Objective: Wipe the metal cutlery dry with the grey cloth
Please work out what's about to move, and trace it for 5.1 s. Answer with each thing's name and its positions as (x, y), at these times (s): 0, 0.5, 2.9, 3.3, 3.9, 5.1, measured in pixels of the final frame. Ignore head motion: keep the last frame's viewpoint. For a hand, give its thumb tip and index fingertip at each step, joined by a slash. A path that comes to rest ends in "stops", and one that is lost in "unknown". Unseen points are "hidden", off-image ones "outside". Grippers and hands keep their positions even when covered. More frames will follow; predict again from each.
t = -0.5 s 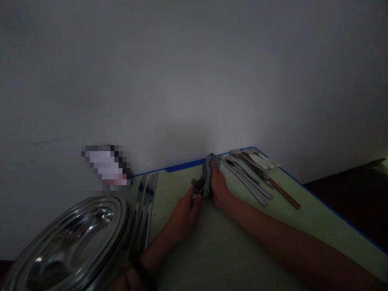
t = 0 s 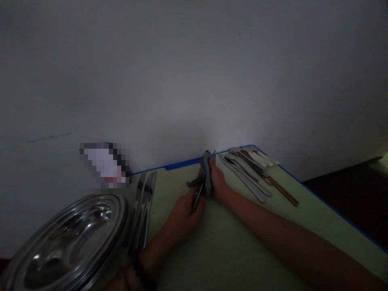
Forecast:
grey cloth: (205, 173) (206, 173) (210, 170) (196, 177) (201, 175) (196, 179)
left hand: (205, 200)/(205, 190) (202, 206)/(200, 202) (205, 204)/(200, 213) (203, 201)/(200, 210) (204, 203)/(201, 206) (207, 210)/(202, 215)
right hand: (209, 158)/(203, 167) (211, 155)/(205, 168) (214, 155)/(208, 163) (197, 166)/(193, 168) (195, 167)/(195, 168) (194, 167)/(190, 170)

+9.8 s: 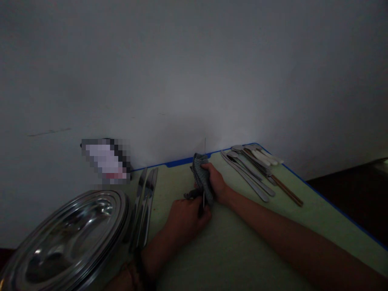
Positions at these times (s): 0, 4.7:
metal table knife: (204, 194) (213, 201)
left hand: (205, 207)/(203, 209) (213, 228)/(212, 223)

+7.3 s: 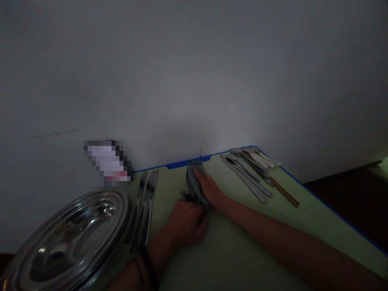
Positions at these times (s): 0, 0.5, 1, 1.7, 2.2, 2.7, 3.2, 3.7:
grey cloth: (194, 180) (218, 166) (199, 178) (195, 179) (219, 166) (210, 172) (199, 177) (199, 177)
metal table knife: (199, 196) (212, 198) (201, 196) (199, 196) (211, 195) (203, 193) stops
left hand: (204, 220)/(203, 220) (207, 235)/(206, 233) (202, 219)/(202, 219) (203, 218)/(203, 218) (206, 228)/(209, 222) (200, 213)/(204, 202) (202, 215)/(205, 206) (203, 215)/(205, 206)
right hand: (195, 170)/(193, 174) (215, 152)/(210, 161) (198, 166)/(194, 170) (194, 168)/(189, 172) (221, 149)/(214, 159) unknown

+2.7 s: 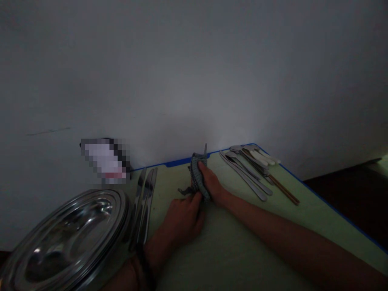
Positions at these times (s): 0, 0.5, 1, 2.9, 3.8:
grey cloth: (208, 170) (198, 176) (198, 175) (216, 166) (212, 169)
metal table knife: (201, 191) (200, 191) (201, 191) (210, 192) (209, 192)
left hand: (199, 211)/(203, 200) (201, 213)/(204, 205) (201, 214)/(204, 205) (206, 222)/(207, 220) (204, 218)/(207, 218)

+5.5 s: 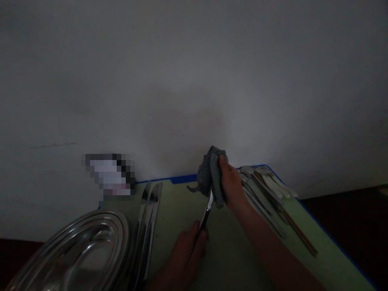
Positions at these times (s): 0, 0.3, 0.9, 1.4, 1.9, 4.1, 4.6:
grey cloth: (210, 173) (206, 177) (205, 177) (197, 184) (197, 185) (226, 178) hidden
metal table knife: (209, 205) (207, 211) (208, 211) (203, 212) (203, 212) (212, 219) (213, 222)
left hand: (203, 235)/(207, 232) (206, 232)/(212, 243) (210, 232)/(213, 247) (206, 229)/(209, 243) (209, 229)/(212, 242) (209, 228)/(203, 270) (215, 233)/(210, 264)
right hand: (222, 157)/(209, 166) (217, 159)/(207, 169) (215, 160)/(204, 167) (206, 165)/(196, 173) (206, 164)/(196, 174) (242, 159)/(225, 170) unknown

